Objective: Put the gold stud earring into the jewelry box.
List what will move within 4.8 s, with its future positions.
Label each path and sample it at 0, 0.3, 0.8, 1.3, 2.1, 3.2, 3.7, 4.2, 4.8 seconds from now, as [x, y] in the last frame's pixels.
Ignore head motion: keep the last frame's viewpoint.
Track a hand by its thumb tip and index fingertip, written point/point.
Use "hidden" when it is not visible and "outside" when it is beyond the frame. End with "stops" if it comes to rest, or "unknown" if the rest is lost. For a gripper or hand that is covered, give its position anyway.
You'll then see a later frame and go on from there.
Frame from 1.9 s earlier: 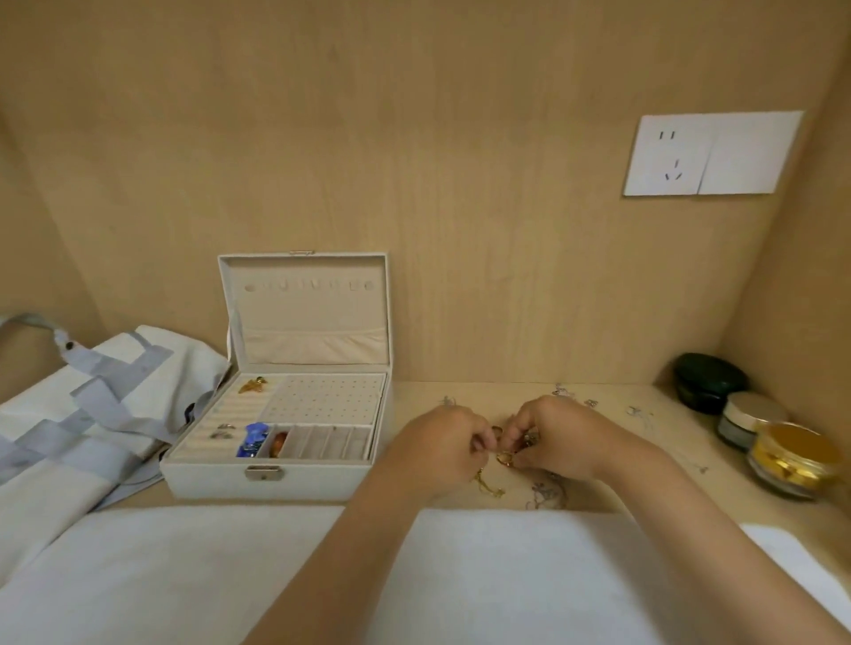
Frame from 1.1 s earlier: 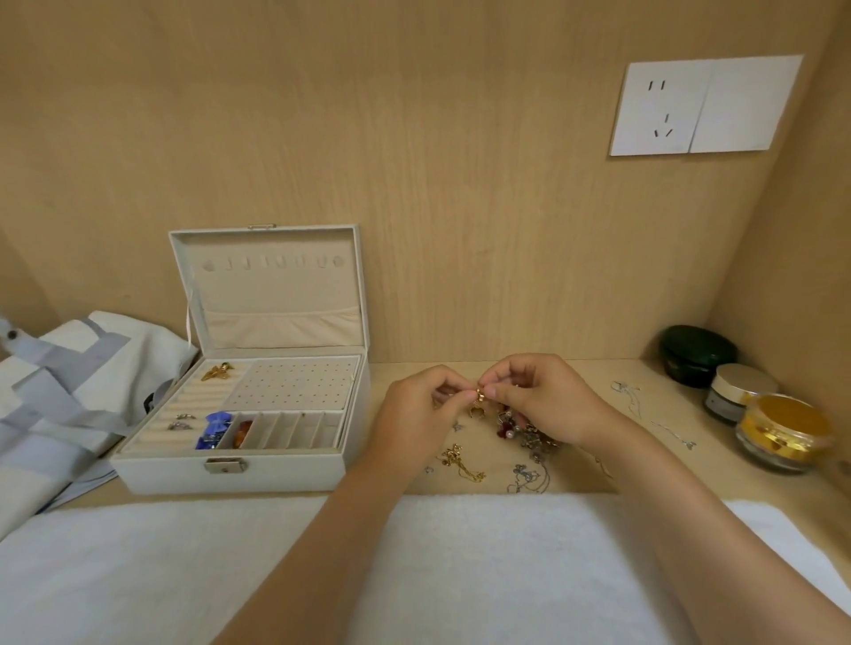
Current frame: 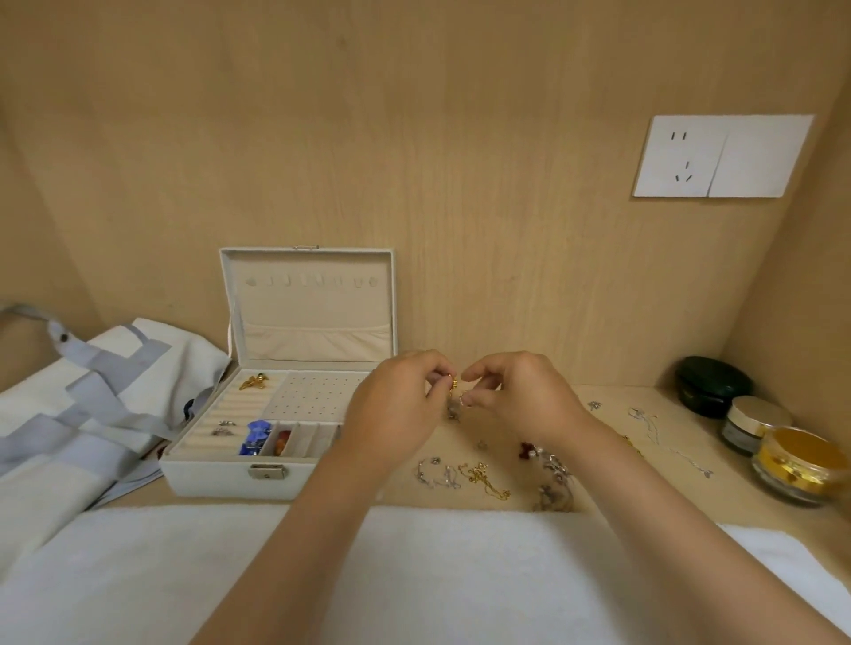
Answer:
small gold earring: [455, 383] [316, 363] [215, 383] [230, 386] [230, 384] [244, 394] stops
left hand: [446, 375]/[455, 374] [306, 355]/[318, 351] [208, 374]/[209, 370] [212, 375]/[213, 370] [213, 374]/[215, 369] [215, 385]/[226, 379] [221, 394]/[242, 384] [230, 393]/[242, 379] [390, 400]/[400, 402]
right hand: [461, 397]/[462, 385] [354, 374]/[359, 368] [240, 382]/[255, 378] [246, 380]/[245, 382] [253, 380]/[239, 388] [244, 385]/[242, 386] [244, 389]/[245, 392] [246, 389]/[235, 393] [414, 406]/[400, 410]

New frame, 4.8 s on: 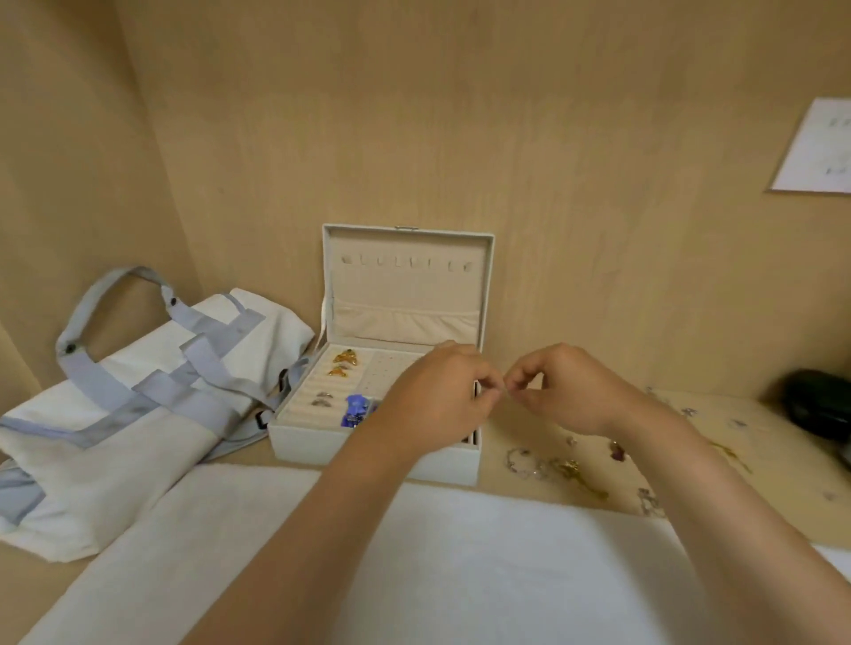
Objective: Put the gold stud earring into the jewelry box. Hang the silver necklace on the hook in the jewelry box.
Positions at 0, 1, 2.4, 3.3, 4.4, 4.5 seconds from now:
thin silver necklace: [524, 464] [577, 403] [486, 326] [464, 262] [471, 255] [471, 256]
left hand: [497, 387]/[505, 390] [570, 386]/[567, 372] [469, 278]/[478, 287] [446, 253]/[448, 263] [463, 254]/[451, 277] [462, 255]/[451, 277]
right hand: [514, 395]/[501, 398] [575, 354]/[570, 362] [507, 361]/[508, 373] [478, 255]/[489, 276] [488, 250]/[491, 257] [488, 255]/[491, 263]

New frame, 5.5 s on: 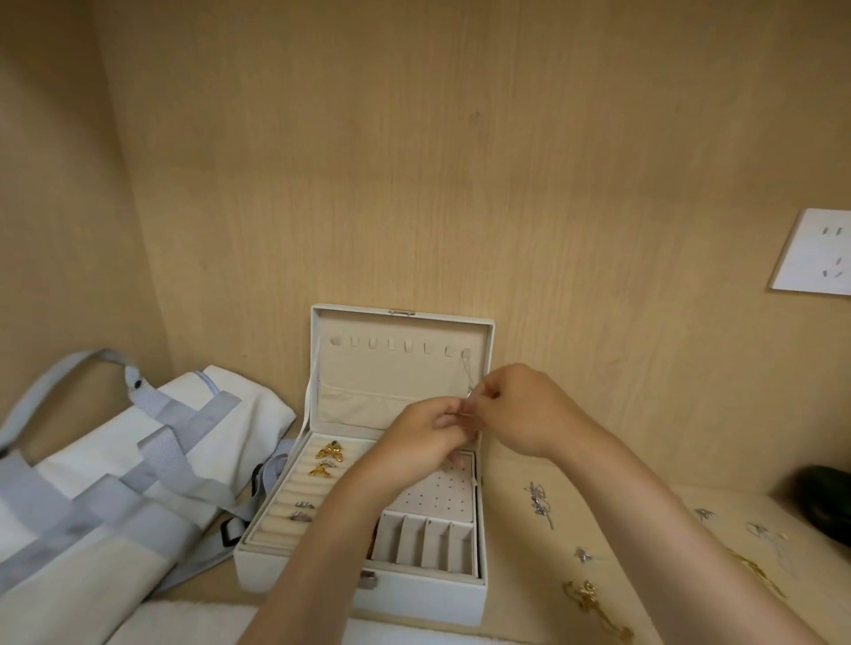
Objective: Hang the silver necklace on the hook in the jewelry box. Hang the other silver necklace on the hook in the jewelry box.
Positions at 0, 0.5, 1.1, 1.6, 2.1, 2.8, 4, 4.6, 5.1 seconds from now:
thin silver necklace: [469, 379] [465, 381] [467, 387] [458, 411] [457, 411] [466, 364] stops
silver pendant necklace: [540, 501] [540, 501] [540, 501] [540, 501] [540, 501] [540, 501] [562, 499] [559, 482] [539, 473]
left hand: [469, 431]/[485, 417] [471, 416]/[478, 419] [440, 420]/[440, 384] [439, 425]/[438, 402] [437, 421]/[439, 397] [435, 420]/[441, 395] [562, 512]/[562, 506] [553, 428]/[556, 426] [524, 419]/[540, 425]
right hand: [467, 399]/[476, 419] [479, 423]/[462, 422] [469, 349]/[464, 371] [457, 394]/[441, 391] [456, 390]/[448, 395] [466, 399]/[437, 400] [577, 484]/[577, 499] [569, 419]/[566, 432] [537, 430]/[529, 430]

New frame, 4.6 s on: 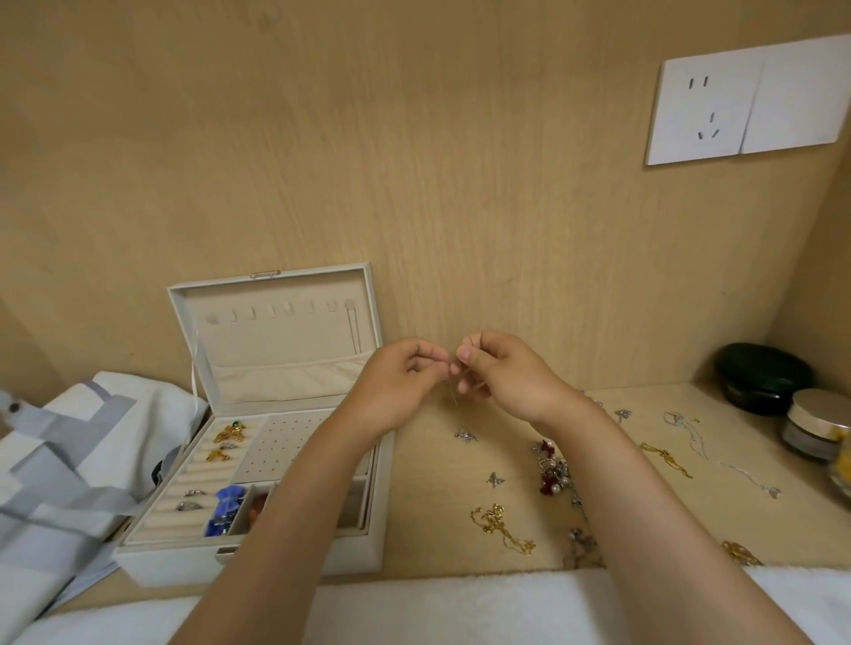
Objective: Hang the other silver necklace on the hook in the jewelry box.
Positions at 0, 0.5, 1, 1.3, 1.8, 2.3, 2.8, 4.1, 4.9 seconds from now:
silver pendant necklace: [463, 415] [434, 411] [426, 407] [422, 406] [384, 407] [313, 327] [295, 393] [325, 359] [333, 331]
left hand: [445, 363]/[450, 361] [411, 360]/[426, 364] [387, 333]/[400, 336] [369, 320]/[387, 326] [336, 291]/[357, 297] [227, 248]/[247, 245] [281, 298]/[294, 306] [295, 312]/[303, 333] [320, 331]/[326, 360]
right hand: [462, 350]/[456, 365] [423, 369]/[419, 371] [415, 376]/[404, 390] [413, 366]/[405, 377] [377, 357]/[380, 366] [299, 267]/[295, 295] [302, 356]/[297, 373] [328, 308]/[326, 317] [342, 329]/[341, 339]

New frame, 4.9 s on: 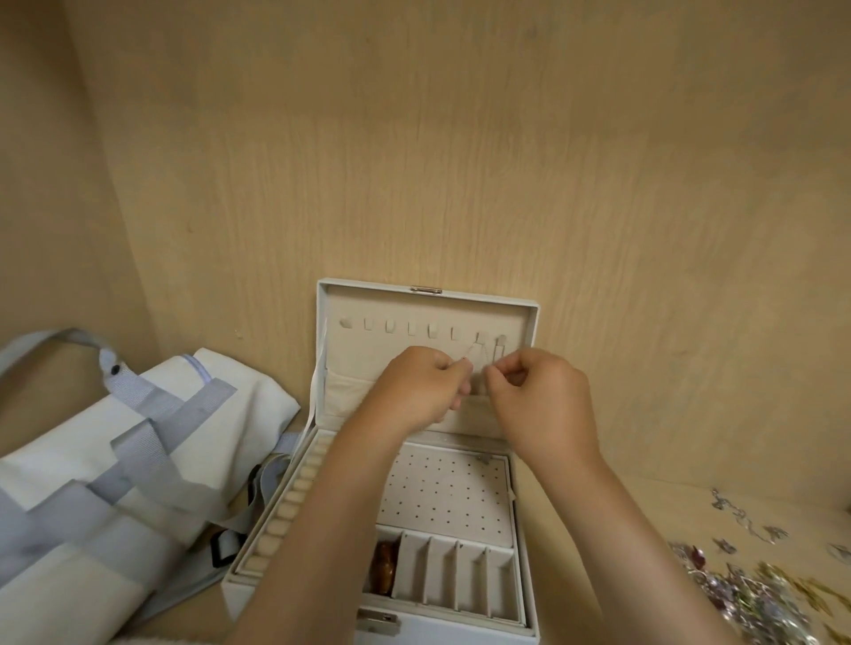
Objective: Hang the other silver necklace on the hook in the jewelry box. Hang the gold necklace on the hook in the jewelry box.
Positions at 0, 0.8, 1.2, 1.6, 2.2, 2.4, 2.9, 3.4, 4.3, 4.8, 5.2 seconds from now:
silver pendant necklace: [477, 366] [482, 385] [481, 378] [473, 394] [475, 368] [475, 368] [477, 364] stops
gold necklace: [640, 636] [640, 636] [640, 636] [640, 636] [640, 636] [640, 636] [640, 636] [640, 636] [636, 642] [633, 628] [661, 622]
left hand: [463, 363]/[467, 396] [465, 391]/[471, 384] [469, 408]/[457, 408] [461, 412]/[461, 417] [458, 418]/[464, 410] [457, 414]/[463, 408] [454, 408]/[463, 407] [487, 403]/[485, 384] [645, 636]/[637, 620] [641, 559]/[641, 574] [630, 505]/[643, 509]
right hand: [493, 366]/[489, 377] [509, 429]/[509, 451] [488, 341]/[486, 356] [466, 352]/[461, 366] [463, 426]/[499, 436] [481, 413]/[486, 424] [481, 372]/[479, 377] [516, 413]/[500, 400] outside/[661, 633] outside [653, 565]/[654, 588]

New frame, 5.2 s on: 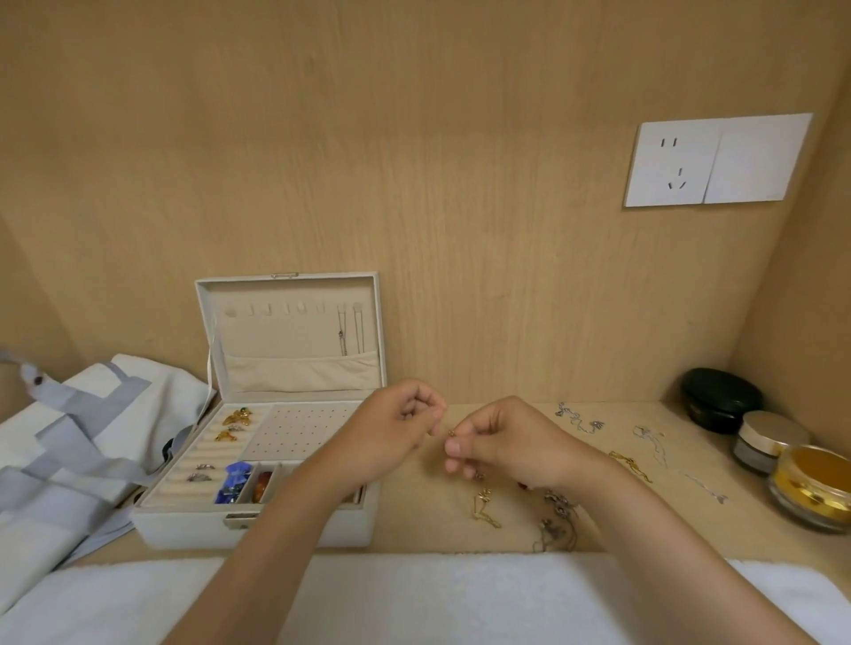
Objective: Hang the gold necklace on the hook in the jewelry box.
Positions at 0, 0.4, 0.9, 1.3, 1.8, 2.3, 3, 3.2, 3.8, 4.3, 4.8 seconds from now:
gold necklace: [481, 495] [464, 474] [366, 363] [302, 342] [271, 390] [301, 344] [320, 347] [317, 344] [323, 339] [318, 332] [315, 332]
left hand: [437, 411]/[446, 412] [404, 382]/[411, 399] [316, 296]/[327, 306] [268, 310]/[280, 319] [291, 321]/[296, 331] [283, 305]/[278, 325] [299, 316]/[295, 349] [312, 335]/[312, 356] [337, 356]/[342, 362] [326, 354]/[331, 363] [312, 360]/[317, 349]
right hand: [444, 447]/[446, 463] [436, 417]/[430, 431] [354, 292]/[349, 311] [308, 298]/[303, 313] [290, 338]/[279, 345] [319, 297]/[314, 308] [331, 321]/[330, 332] [318, 327]/[315, 358] [325, 332]/[321, 343] [304, 389]/[308, 392] [321, 325]/[319, 342]

